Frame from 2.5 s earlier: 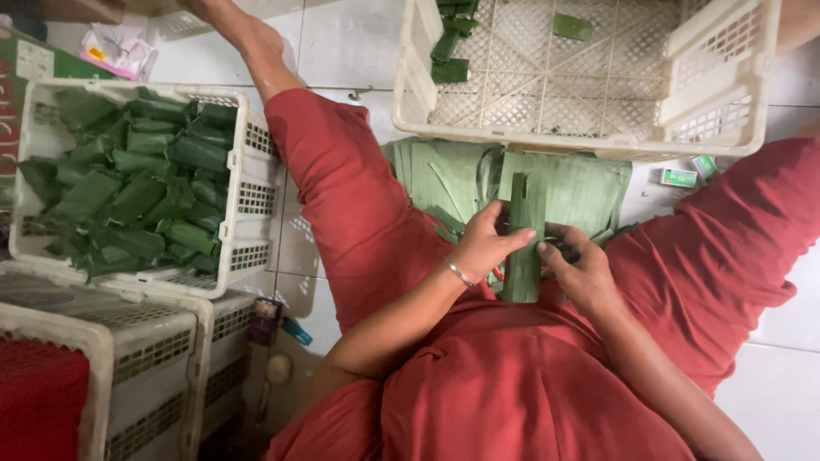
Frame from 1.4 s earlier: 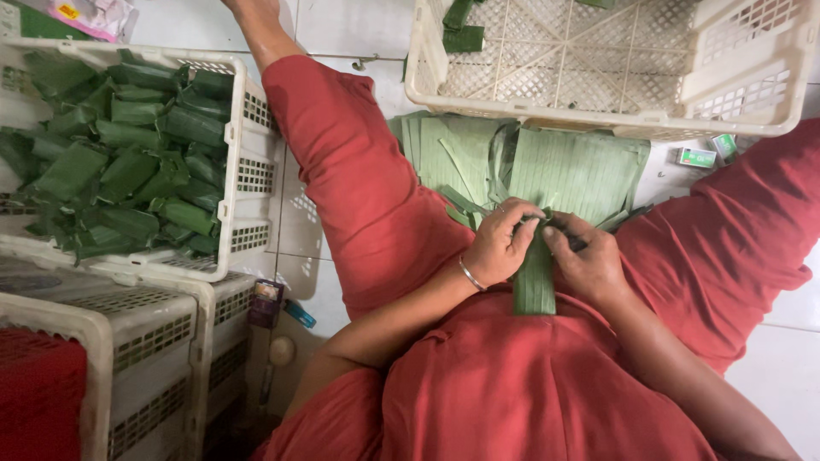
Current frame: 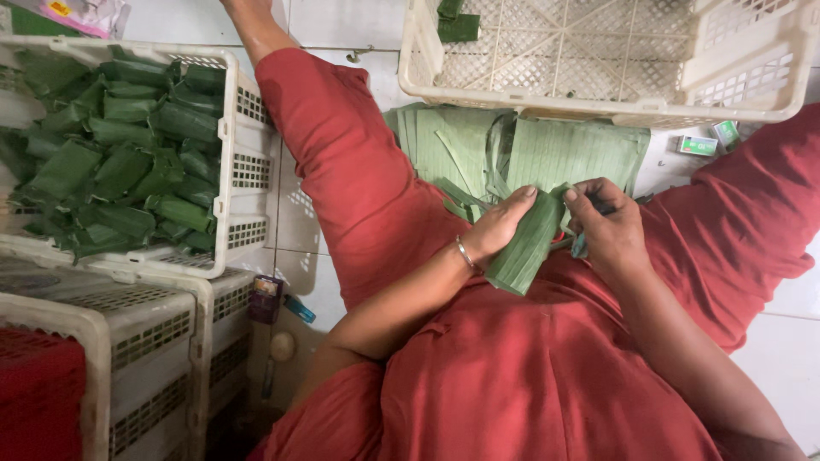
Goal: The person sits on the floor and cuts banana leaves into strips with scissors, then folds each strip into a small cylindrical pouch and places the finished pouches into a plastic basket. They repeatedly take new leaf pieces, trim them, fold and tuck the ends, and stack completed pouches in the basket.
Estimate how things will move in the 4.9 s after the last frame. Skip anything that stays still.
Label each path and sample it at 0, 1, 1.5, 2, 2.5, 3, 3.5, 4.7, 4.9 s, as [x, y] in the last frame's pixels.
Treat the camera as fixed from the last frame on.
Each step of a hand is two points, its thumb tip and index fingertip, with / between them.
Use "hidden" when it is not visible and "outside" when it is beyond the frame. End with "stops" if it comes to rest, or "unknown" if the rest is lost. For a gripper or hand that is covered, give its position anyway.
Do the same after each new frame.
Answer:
rolled banana leaf pouch: [528, 242] [498, 278] [490, 275] [541, 199] [543, 240] [541, 255] [527, 275] [528, 276] [531, 260]
small teal stapler: [583, 236] [553, 254] [545, 249] [607, 224] [596, 271] [593, 246] [566, 265] [573, 253] [582, 239]
left hand: [531, 192]/[551, 214] [536, 243]/[530, 229] [524, 235]/[521, 229] [499, 200]/[535, 170] [544, 249]/[542, 206] [541, 227]/[543, 214] [526, 247]/[532, 240] [538, 245]/[527, 245] [537, 223]/[541, 225]
right hand: [571, 197]/[572, 198] [536, 272]/[550, 232] [532, 254]/[541, 230] [582, 215]/[588, 185] [569, 256]/[569, 246] [565, 234]/[570, 218] [541, 253]/[543, 232] [547, 246]/[553, 235] [553, 228]/[559, 226]

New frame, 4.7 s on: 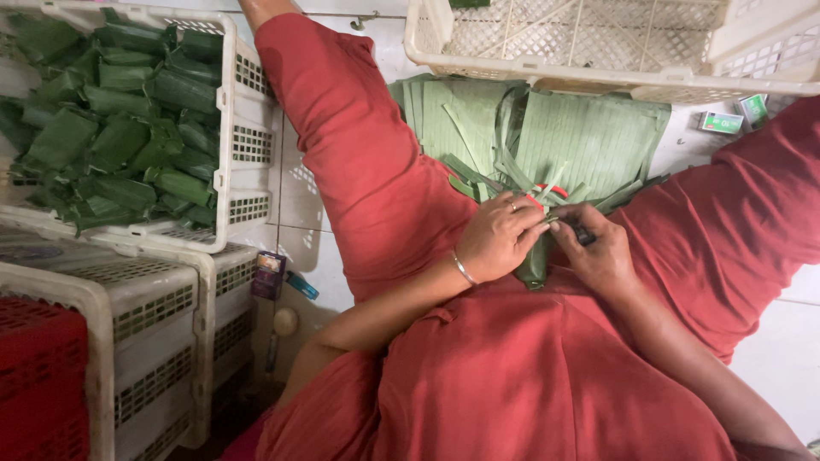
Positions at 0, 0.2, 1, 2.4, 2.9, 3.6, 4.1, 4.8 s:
rolled banana leaf pouch: [534, 257] [538, 241] [512, 240] [143, 115] stops
small teal stapler: [582, 234] [593, 220] [550, 234] [557, 207] [567, 190] [566, 194] [558, 176] [546, 189]
banana leaf sheet (inner wrap): [459, 122] [459, 122] [459, 122] [459, 122] [459, 122] [466, 116] [506, 151] [486, 157]
left hand: [546, 226]/[535, 225] [546, 203]/[550, 204] [524, 205]/[527, 205] [264, 117]/[272, 92] [424, 104]/[407, 100] [443, 104]/[426, 95] [445, 101]/[444, 110] [441, 83]/[465, 74]
right hand: [556, 226]/[562, 215] [563, 208]/[569, 206] [531, 251]/[543, 202] [542, 208]/[554, 191] [564, 186]/[555, 165] [544, 198]/[556, 172] [532, 162]/[535, 163] [529, 174]/[517, 157]

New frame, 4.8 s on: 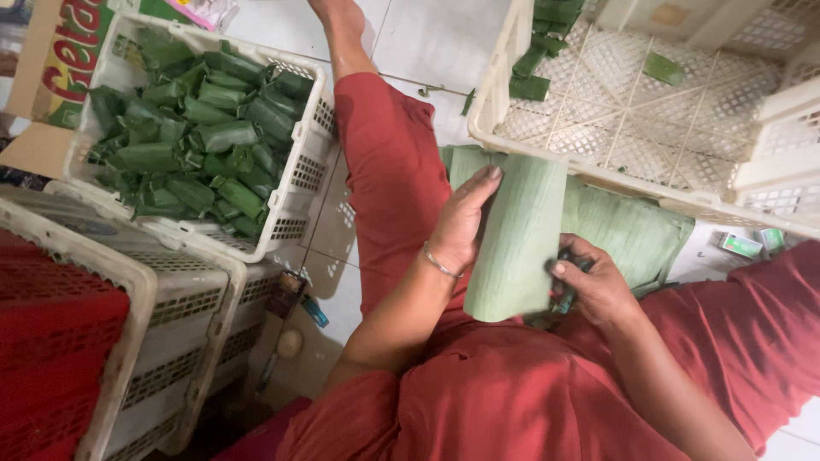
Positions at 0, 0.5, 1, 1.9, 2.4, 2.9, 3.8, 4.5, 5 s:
small teal stapler: [568, 278] [598, 271] [590, 275] [590, 262] [585, 267] [591, 116] [604, 133] [590, 282] [600, 268]
banana leaf sheet (inner wrap): [519, 238] [554, 238] [546, 243] [563, 248] [553, 262] [540, 251] [540, 255] [548, 253] [572, 244]
small dark green leaf piece: [529, 88] [529, 88] [529, 88] [529, 88] [529, 88] [529, 88] [588, 120] [557, 243] hidden
left hand: [491, 168]/[513, 164] [538, 211]/[555, 209] [521, 201]/[557, 213] [567, 244]/[554, 239] [561, 247]/[565, 241] [551, 240]/[561, 214] [547, 228]/[553, 224] [552, 229]/[559, 226] [554, 238]/[568, 241]
right hand: [554, 261]/[545, 242] [584, 256]/[589, 239] [570, 256]/[569, 252] [568, 259]/[592, 246] [565, 262]/[576, 255] [583, 116]/[578, 104] [601, 150]/[595, 116] [578, 270]/[575, 242] [579, 255]/[593, 249]

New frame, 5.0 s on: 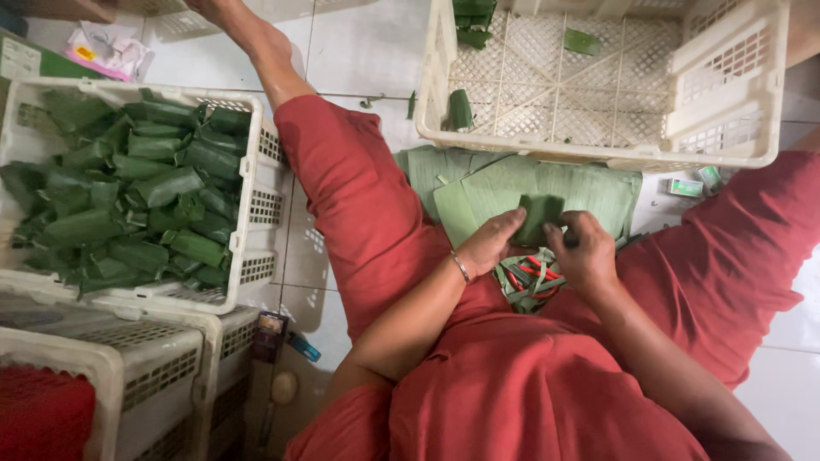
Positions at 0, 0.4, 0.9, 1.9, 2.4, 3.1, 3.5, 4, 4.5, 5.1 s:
small teal stapler: [570, 237] hidden hidden [632, 246] [635, 245] [629, 237] [626, 223] [587, 259] [584, 250] [564, 252]
banana leaf sheet (inner wrap): [539, 220] [525, 217] [518, 234] [610, 206] [611, 206] [599, 207] [594, 203] [565, 231] hidden hidden
banana leaf sheet (outer wrap): [588, 192] [588, 192] [588, 192] [588, 192] [588, 192] [571, 209] [556, 214] [561, 236] [553, 244] [550, 226]
left hand: [522, 218]/[535, 219] [519, 223]/[529, 216] [506, 224]/[520, 217] [579, 214]/[573, 187] [511, 209]/[501, 182] [531, 191]/[526, 182] [532, 193]/[529, 195] [525, 212]/[536, 196] [548, 243]/[540, 228] [551, 240]/[533, 200]
right hand: [548, 229]/[559, 221] [532, 258]/[525, 233] [528, 256]/[528, 229] [612, 210]/[620, 200] [614, 211]/[615, 194] [606, 213]/[609, 197] [599, 209]/[609, 194] [566, 231]/[572, 219] [563, 239]/[554, 228] [539, 251]/[552, 224]

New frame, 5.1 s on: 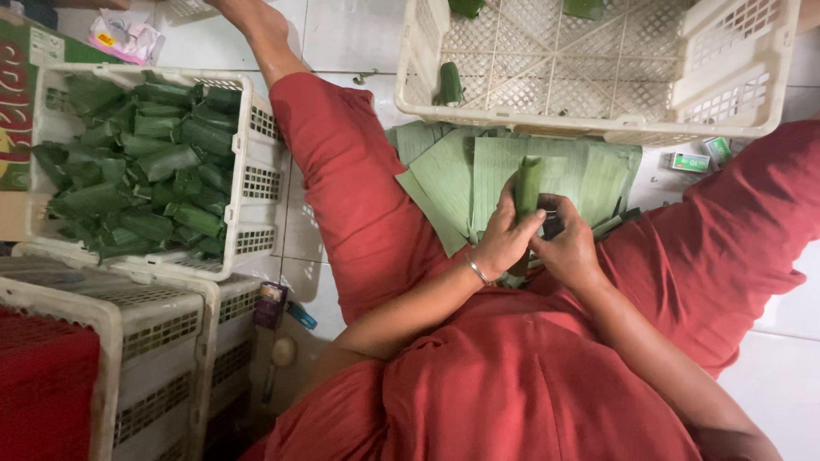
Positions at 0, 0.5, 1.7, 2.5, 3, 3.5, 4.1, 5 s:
small teal stapler: [552, 227] [564, 249] [564, 253] [566, 250] [537, 267] [528, 271] [574, 244] [573, 260]
banana leaf sheet (outer wrap): [527, 199] [510, 238] [498, 271] [501, 254] [473, 285] [464, 300] [487, 255] [513, 271]
left hand: [538, 214]/[523, 173] [531, 219]/[524, 197] [514, 236]/[502, 213] [514, 204]/[531, 219] [512, 242]/[511, 241] [518, 259]/[513, 254] [494, 213]/[520, 216] [520, 242]/[517, 239]
right hand: [526, 226]/[541, 198] [539, 220]/[546, 200] [535, 233]/[536, 226] [554, 215]/[553, 214] [517, 280]/[536, 244] [515, 279]/[533, 264] [549, 241]/[557, 213] [545, 246]/[550, 235]

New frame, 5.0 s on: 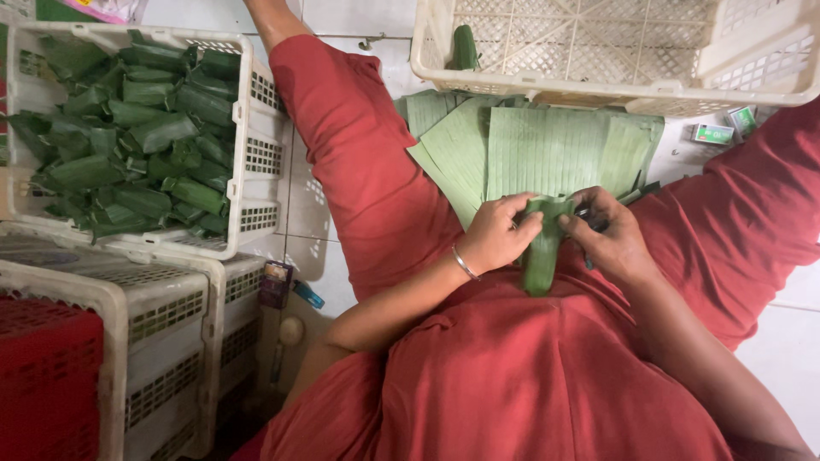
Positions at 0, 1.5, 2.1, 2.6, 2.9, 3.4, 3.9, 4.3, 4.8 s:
small teal stapler: [594, 234] [585, 236] [553, 247] [542, 246] [539, 246] [482, 199] [554, 198] [565, 201] [560, 195]
banana leaf sheet (outer wrap): [545, 243] [540, 246] [512, 249] [511, 256] [505, 253] [181, 23] stops
narrow banana leaf strip: [437, 179] [437, 179] [437, 179] [437, 179] [437, 179] [441, 182] [490, 164] [525, 168] [518, 163]
left hand: [540, 216]/[536, 214] [537, 207]/[549, 211] [519, 214]/[522, 218] [527, 226]/[526, 225] [521, 221]/[519, 223] [155, 179]/[158, 151] [426, 164]/[424, 149] [514, 122]/[517, 122] [426, 108]/[419, 111]
right hand: [565, 220]/[570, 208] [567, 216]/[566, 216] [533, 257]/[548, 214] [528, 260]/[541, 230] [523, 252]/[532, 229] [454, 205]/[469, 190] [526, 189]/[518, 176] [544, 204]/[545, 187] [543, 195]/[548, 186]

